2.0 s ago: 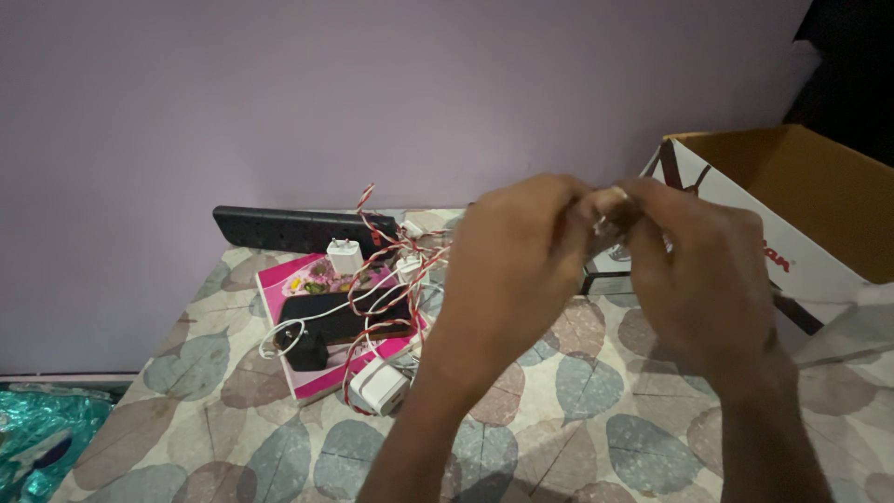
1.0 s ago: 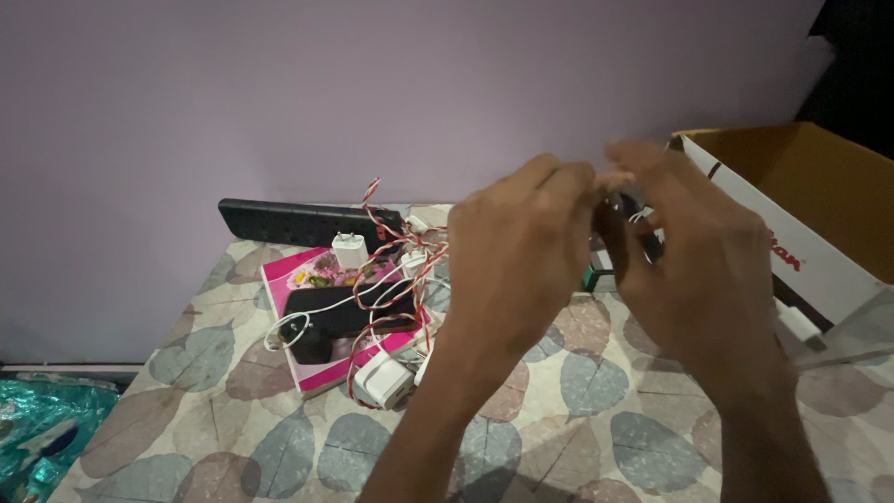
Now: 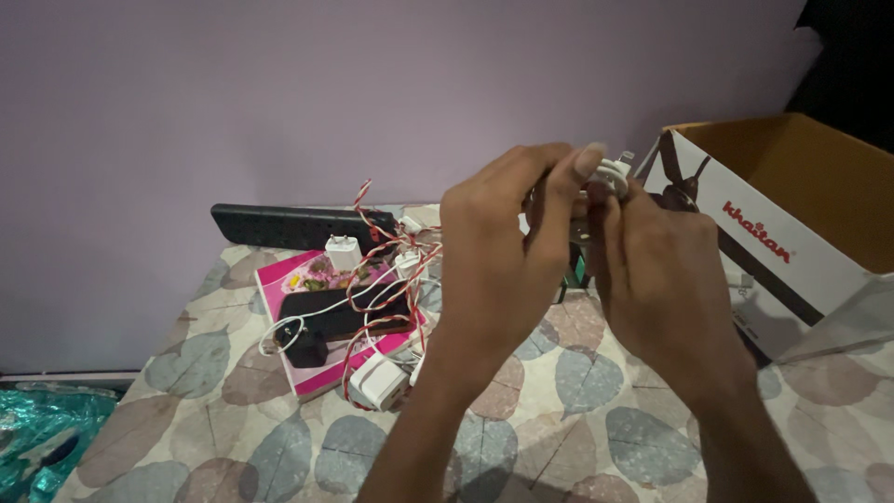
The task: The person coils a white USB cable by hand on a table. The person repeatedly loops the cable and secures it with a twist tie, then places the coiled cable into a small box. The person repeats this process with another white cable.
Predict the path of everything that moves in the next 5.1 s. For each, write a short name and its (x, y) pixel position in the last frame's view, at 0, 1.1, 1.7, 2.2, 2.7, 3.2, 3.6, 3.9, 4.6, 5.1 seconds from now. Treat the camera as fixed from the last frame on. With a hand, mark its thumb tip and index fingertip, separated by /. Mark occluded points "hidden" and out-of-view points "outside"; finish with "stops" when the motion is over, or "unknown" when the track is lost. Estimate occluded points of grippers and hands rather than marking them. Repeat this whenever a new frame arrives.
white USB cable: (603, 182) (588, 194) (564, 191) (605, 210) (610, 211) (597, 204) (592, 184) (593, 179) (593, 195) (589, 176)
left hand: (589, 153)/(583, 157) (567, 176)/(571, 175) (561, 153)/(556, 153) (588, 171)/(600, 166) (592, 170)/(609, 164) (580, 164)/(587, 155) (568, 151)/(573, 140) (566, 152)/(576, 138) (585, 160)/(585, 149) (619, 170)/(602, 139)
right hand: (600, 197)/(594, 232) (592, 213)/(586, 196) (625, 201)/(608, 186) (678, 144)/(668, 137) (676, 155)/(665, 156) (636, 187)/(639, 186) (585, 206)/(630, 166) (585, 210)/(618, 135) (574, 208)/(609, 190) (630, 193)/(641, 177)

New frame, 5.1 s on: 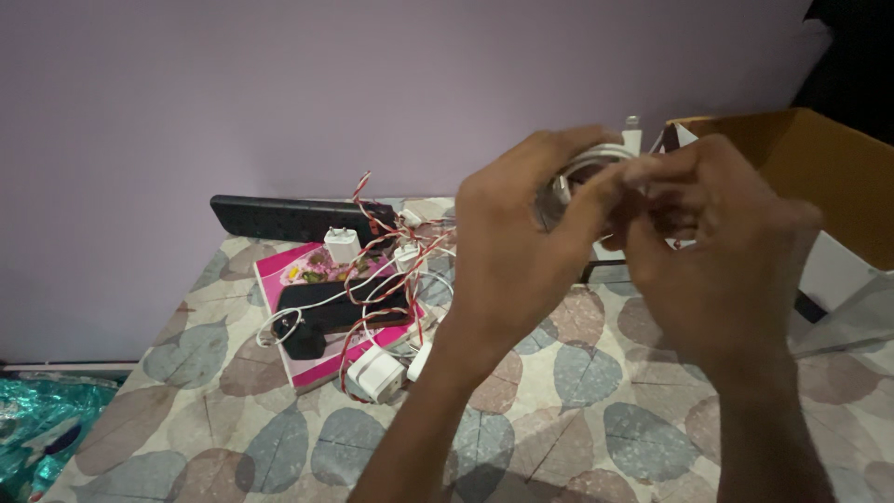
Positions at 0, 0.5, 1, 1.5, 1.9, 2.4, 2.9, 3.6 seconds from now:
white USB cable: (594, 170) (630, 165) (607, 173) (618, 198) (613, 221) (609, 229) (601, 239) (607, 255)
white USB cable: (377, 284) (377, 284) (377, 284) (377, 284) (377, 284) (377, 284) (377, 284) (373, 338)
left hand: (624, 164)/(607, 133) (599, 173)/(593, 148) (598, 149)/(575, 143) (613, 188)/(587, 181) (607, 218)/(590, 213) (592, 233)/(582, 224) (562, 248)/(553, 225) (480, 326)/(482, 312)
right hand: (635, 188)/(647, 172) (659, 169)/(679, 150) (644, 168)/(652, 153) (652, 189)/(643, 174) (643, 239)/(630, 214) (626, 249)/(619, 227) (613, 246)/(617, 227) (486, 300)/(470, 279)

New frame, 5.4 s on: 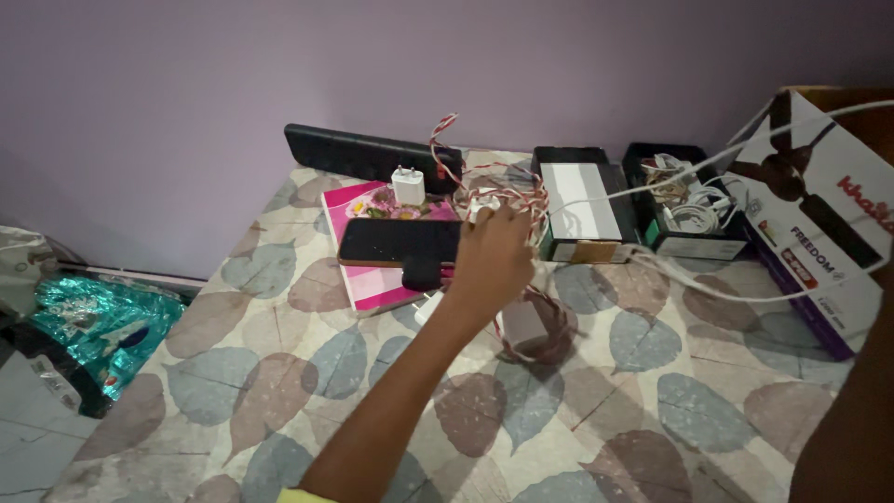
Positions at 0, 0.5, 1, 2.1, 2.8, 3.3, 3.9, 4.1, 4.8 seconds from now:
white USB cable: hidden hidden (704, 194) (710, 129) (728, 121) (727, 126) (713, 130) (718, 127) (711, 141)
left hand: (527, 253)/(528, 223) (545, 252)/(553, 223) (640, 257)/(637, 264) (677, 125)/(678, 97) (697, 121)/(695, 115) (683, 121)/(692, 109) (701, 129)/(711, 116) (686, 125)/(712, 114) (704, 135)/(704, 122)

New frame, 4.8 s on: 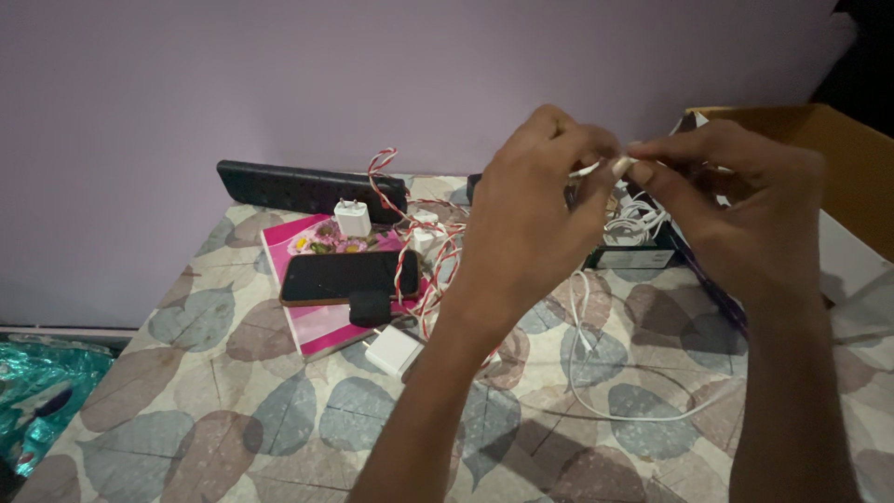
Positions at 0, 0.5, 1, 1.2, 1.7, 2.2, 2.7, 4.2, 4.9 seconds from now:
white USB cable: (622, 168) (625, 167) (628, 167) (639, 169) (646, 177) (647, 178) (643, 174) (657, 173) (642, 179)
left hand: (613, 165)/(612, 152) (615, 171)/(613, 162) (597, 174)/(610, 156) (631, 180)/(618, 165) (651, 189)/(622, 179) (654, 191)/(620, 181) (620, 176)/(621, 157) (609, 192)/(647, 151) (630, 176)/(628, 163)
right hand: (638, 164)/(639, 146) (647, 168)/(649, 153) (661, 169)/(654, 151) (679, 172)/(672, 154) (682, 172)/(671, 161) (681, 176)/(672, 164) (686, 176)/(674, 160) (684, 167)/(679, 163) (667, 180)/(658, 181)

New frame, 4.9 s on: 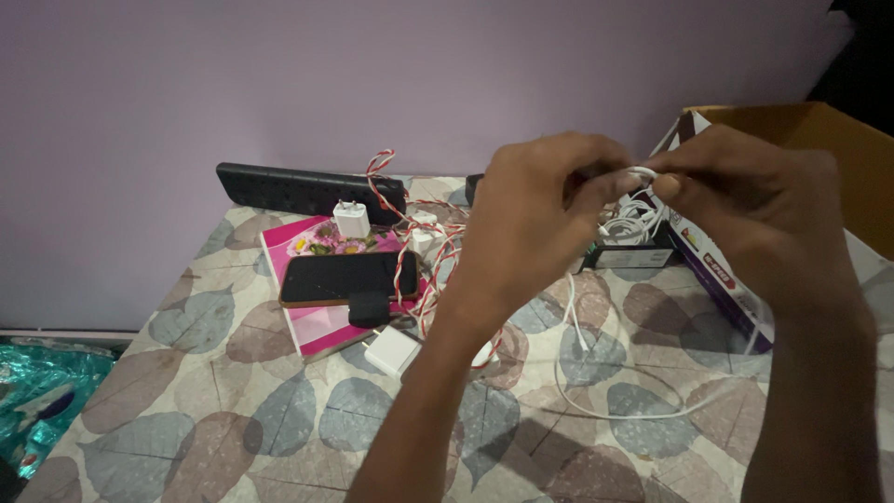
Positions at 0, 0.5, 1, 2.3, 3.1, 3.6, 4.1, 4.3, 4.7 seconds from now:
white USB cable: (640, 176) (653, 181) (632, 180) (617, 156) (649, 145) (660, 152) (652, 151) (635, 143) (630, 134)
left hand: (627, 173)/(626, 160) (632, 184)/(638, 162) (658, 204)/(624, 174) (624, 150)/(612, 137) (631, 142)/(628, 145) (646, 153)/(629, 158) (621, 162)/(625, 152) (604, 148)/(606, 131) (588, 133)/(595, 117)
right hand: (665, 177)/(656, 178) (707, 153)/(696, 161) (667, 165)/(667, 154) (655, 162)/(653, 168) (657, 164)/(648, 159) (679, 150)/(681, 151) (658, 144)/(674, 143) (662, 158)/(677, 125) (664, 169)/(662, 162)

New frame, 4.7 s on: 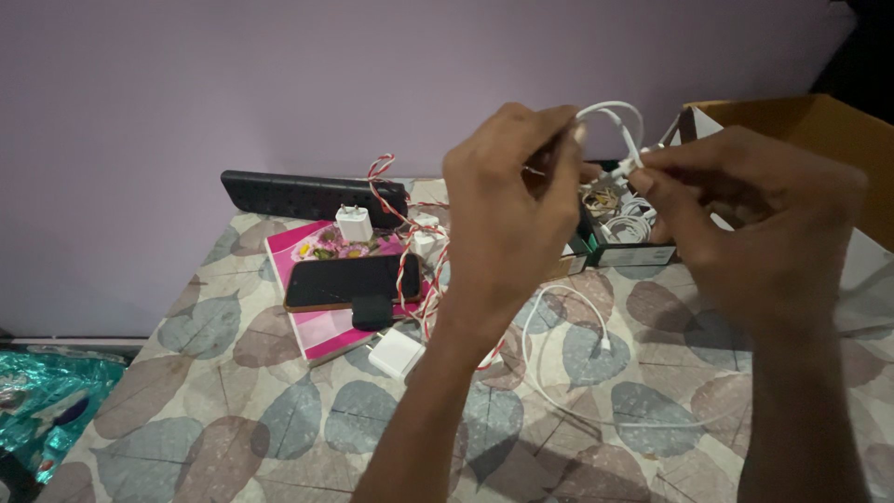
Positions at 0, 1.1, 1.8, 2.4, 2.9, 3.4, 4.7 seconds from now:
white USB cable: (619, 133) (661, 145) (631, 151) (628, 133) (643, 138) (611, 167) (602, 153)
left hand: (577, 133)/(584, 117) (624, 172)/(634, 152) (606, 143)/(621, 135) (585, 122)/(601, 108) (636, 152)/(643, 149) (647, 153)/(629, 169) (555, 147)/(598, 118)
right hand: (655, 166)/(652, 159) (683, 142)/(700, 139) (641, 162)/(661, 116) (651, 167)/(652, 122) (679, 149)/(681, 123) (627, 167)/(638, 153) (633, 202)/(634, 147)

